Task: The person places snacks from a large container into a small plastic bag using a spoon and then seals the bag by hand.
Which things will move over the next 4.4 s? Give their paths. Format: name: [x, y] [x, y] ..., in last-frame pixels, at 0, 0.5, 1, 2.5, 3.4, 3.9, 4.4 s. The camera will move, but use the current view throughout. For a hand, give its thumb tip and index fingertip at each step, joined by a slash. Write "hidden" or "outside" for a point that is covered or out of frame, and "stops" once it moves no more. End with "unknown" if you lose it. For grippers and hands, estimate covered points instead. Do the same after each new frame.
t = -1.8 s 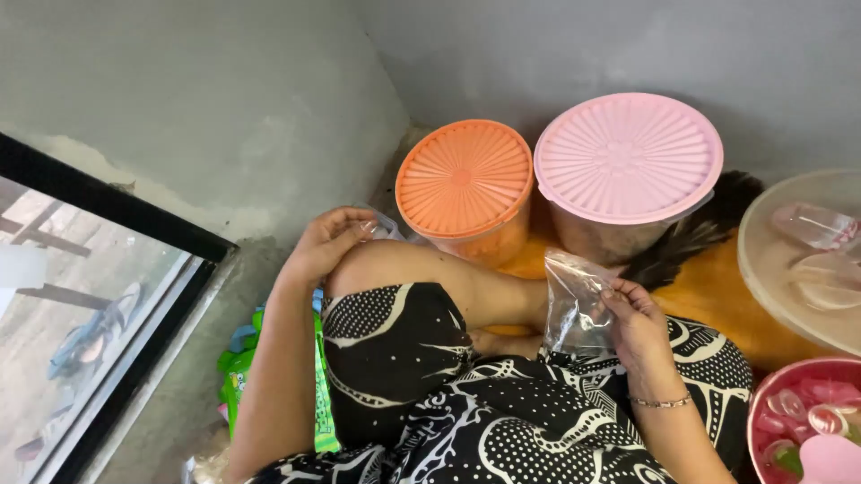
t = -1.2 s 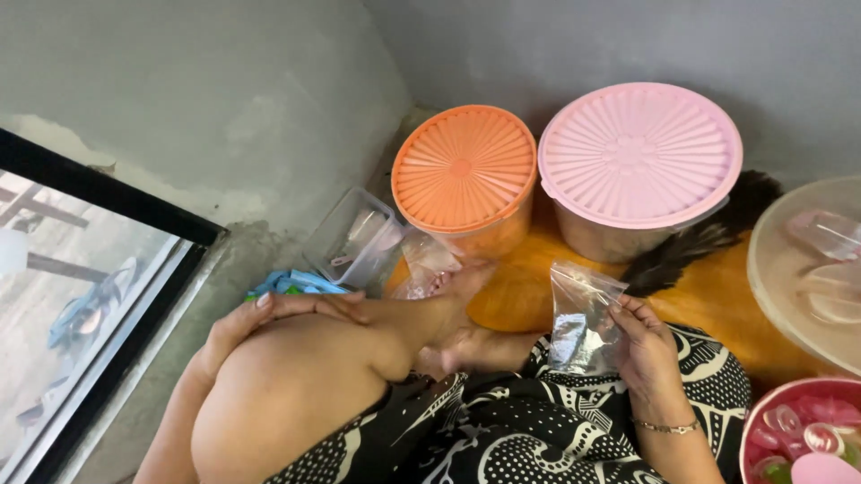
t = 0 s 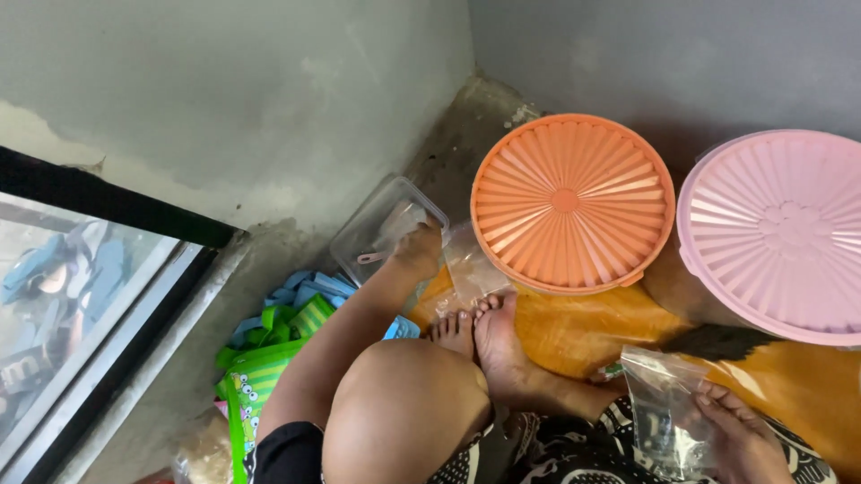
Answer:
small clear zip bag: [669, 411] [672, 405] [679, 404] [681, 404] [690, 415] [678, 412] [685, 422]
clear rectangular plastic box: [387, 234] [392, 248] [402, 249] [381, 230] [390, 241] stops
left hand: [431, 264]/[429, 212] [434, 256]/[429, 255] [421, 290]/[405, 253] [410, 273]/[410, 266] [504, 303]/[480, 271] [465, 304]/[463, 289] [490, 297]/[438, 276]
right hand: [704, 400]/[698, 389] [701, 390]/[707, 387] [715, 397]/[714, 390] [713, 393]/[717, 393] [726, 412]/[727, 402] [712, 403]/[707, 389] [720, 418]/[714, 398]

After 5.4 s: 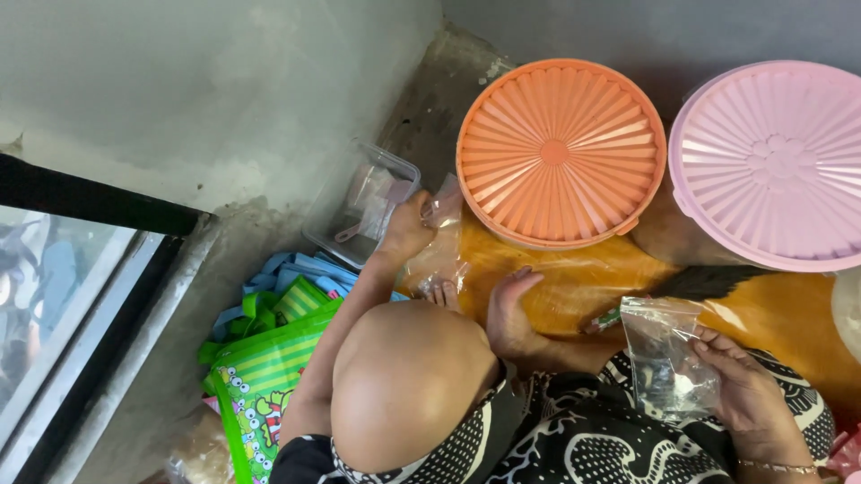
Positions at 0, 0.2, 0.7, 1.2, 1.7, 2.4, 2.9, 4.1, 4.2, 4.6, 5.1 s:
small clear zip bag: [667, 358] [667, 358] [616, 352] [521, 322] [530, 310] [526, 293] [640, 278] [643, 218] [640, 205] [631, 212] [593, 228]
empty clear zip bag: hidden hidden hidden hidden hidden [509, 336] [443, 286] [460, 317] stops
left hand: [430, 227]/[433, 212] [434, 242]/[431, 193] [473, 302]/[484, 284] [531, 287]/[523, 282] [510, 253]/[508, 257] [525, 271]/[519, 263] [447, 249]/[436, 253] [609, 247]/[597, 237] [617, 256]/[608, 242] [607, 253]/[581, 197] [580, 220]/[558, 218]
right hand: [700, 350]/[695, 333] [699, 352]/[698, 333] [645, 343]/[638, 327] [545, 293]/[541, 286] [560, 295]/[564, 315] [559, 255]/[535, 267] [672, 254]/[670, 246] [645, 233]/[613, 246] [622, 229]/[593, 243] [607, 241]/[599, 252] [629, 222]/[665, 173]

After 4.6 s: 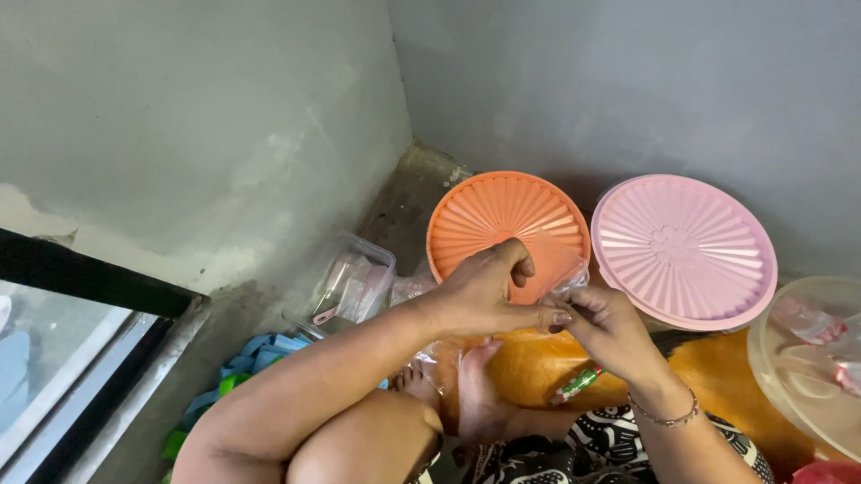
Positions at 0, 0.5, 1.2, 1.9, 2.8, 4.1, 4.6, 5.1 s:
small clear zip bag: [565, 286] [540, 301] [495, 341] [496, 271] [422, 237] [517, 269] [503, 252] [495, 250]
round orange lid: [509, 238] [509, 238] [509, 238] [509, 238] [561, 223] [691, 241] stops
pink plastic spoon: hidden hidden hidden hidden hidden outside [836, 461] [550, 220]
left hand: [549, 317]/[527, 275] [529, 295]/[512, 294] [515, 296]/[500, 316] [511, 309]/[514, 246] [480, 240]/[442, 204] [547, 322]/[533, 224] [523, 290]/[515, 225] [503, 282]/[495, 223]
right hand: [552, 311]/[547, 320] [563, 293]/[584, 257] [511, 355]/[524, 338] [545, 301]/[556, 270] [597, 316]/[608, 307] outside [820, 443]/[817, 415] [491, 233]/[499, 245]

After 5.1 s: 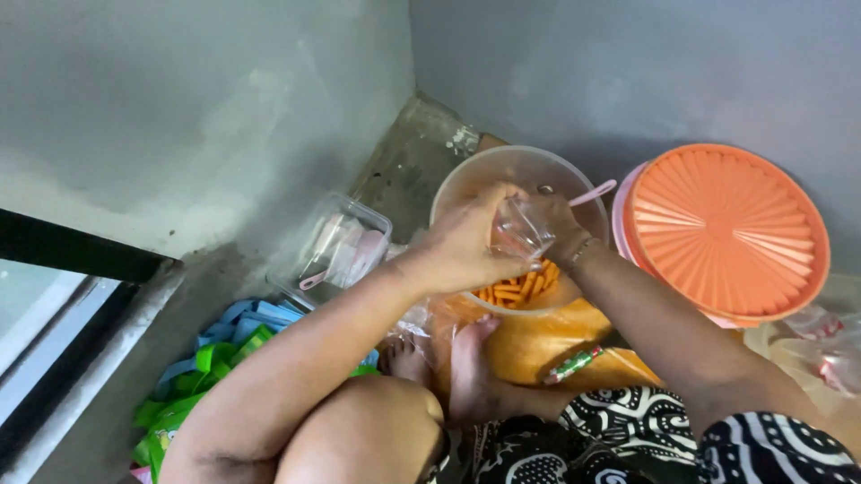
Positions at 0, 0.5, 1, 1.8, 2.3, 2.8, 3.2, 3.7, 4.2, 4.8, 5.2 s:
small clear zip bag: [521, 230] [500, 223] [504, 224] [499, 222] [499, 225] [501, 228] [490, 209] [452, 204] [507, 211] [542, 198] [538, 205]
pink plastic spoon: [581, 199] [549, 208] [552, 222] [549, 235] [549, 240] [550, 257] [528, 244] [500, 227] [547, 141] [567, 152] [560, 170]
scoop of orange snack sticks: hidden hidden hidden hidden hidden hidden hidden [516, 239] [543, 170] [551, 187] [543, 197]
left hand: [527, 268]/[522, 199] [514, 255]/[508, 197] [517, 257]/[514, 203] [509, 254]/[507, 202] [511, 258]/[508, 205] [513, 263]/[507, 209] [511, 241]/[493, 186] [465, 220]/[442, 173] [526, 237]/[502, 175] [578, 231]/[538, 172] [569, 228]/[538, 175]
right hand: [508, 206]/[514, 219] [466, 202]/[472, 209] [505, 237]/[506, 238] [499, 266]/[499, 262] [495, 276]/[493, 268] [470, 238]/[467, 231] [469, 244]/[464, 237] [502, 210]/[498, 218] [557, 132]/[548, 134] [588, 157]/[578, 133] [577, 176]/[567, 146]

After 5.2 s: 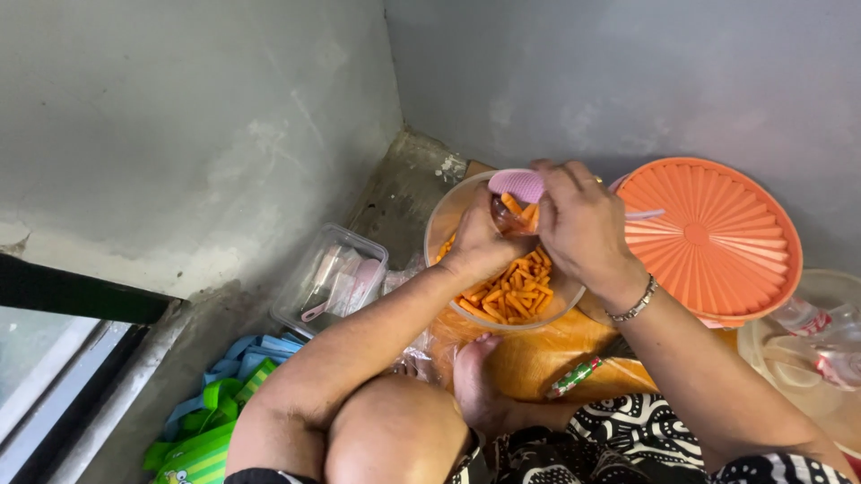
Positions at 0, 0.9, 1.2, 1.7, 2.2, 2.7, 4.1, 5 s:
small clear zip bag: [514, 221] [518, 228] [524, 240] [523, 277] [521, 272] [559, 205] [519, 213] [494, 217]
pink plastic spoon: [530, 187] [550, 189] [564, 190] [563, 214] [567, 248] [621, 220] [572, 193] [533, 178]
scoop of orange snack sticks: [518, 212] [514, 221] [524, 229] [521, 285] [519, 289] [556, 215] hidden [479, 274]
left hand: [543, 239]/[512, 193] [544, 247]/[516, 182] [552, 274]/[528, 204] [544, 270]/[532, 251] [557, 255]/[545, 237] [536, 239]/[493, 186] [546, 256]/[508, 171] [516, 239]/[488, 197]
right hand: [545, 191]/[534, 165] [529, 216]/[553, 179] [531, 215]/[555, 180] [531, 248]/[544, 206] [538, 260]/[544, 208] [610, 213]/[616, 182] [527, 212]/[523, 187] [518, 173]/[528, 166]

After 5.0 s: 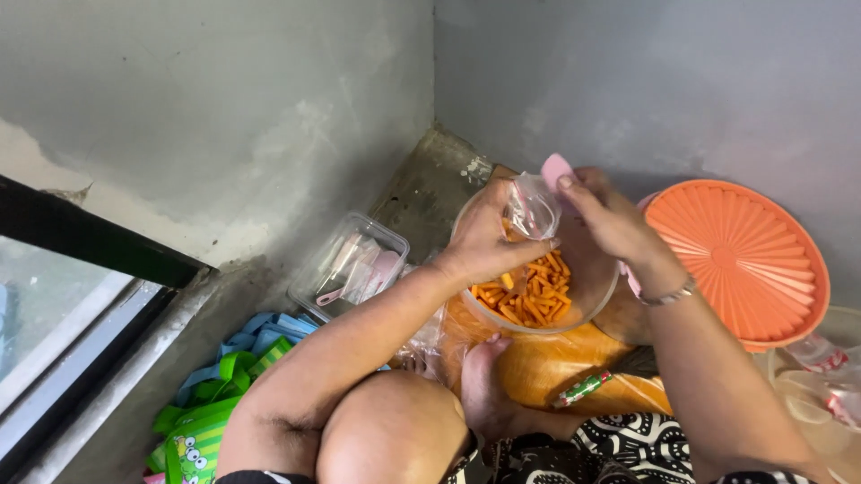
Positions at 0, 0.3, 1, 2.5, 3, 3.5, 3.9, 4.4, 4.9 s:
small clear zip bag: [530, 218] [523, 223] [500, 218] [478, 198] [477, 199] [523, 227] [545, 231] [553, 232] [545, 225]
pink plastic spoon: [568, 186] [598, 227] [560, 236] [556, 247] [577, 239] [614, 212] [611, 212] [640, 196] [640, 189]
scoop of orange snack sticks: [509, 273] [497, 274] [481, 270] hidden hidden hidden hidden hidden hidden
scoop of orange snack sticks: hidden hidden hidden [526, 242] [547, 221] [580, 189] [572, 193] [564, 212] [564, 202]
left hand: [551, 242]/[525, 198] [537, 240]/[521, 211] [519, 233]/[499, 214] [506, 208]/[469, 177] [496, 210]/[464, 174] [534, 249]/[516, 200] [558, 251]/[543, 186] [576, 258]/[554, 189] [568, 248]/[547, 189]
right hand: [554, 179]/[562, 174] [524, 194]/[530, 209] [492, 226]/[501, 232] [541, 265]/[542, 249] [568, 217]/[561, 226] [618, 191]/[597, 206] [604, 188]/[606, 196] [594, 199]/[599, 208] [601, 189]/[613, 196]

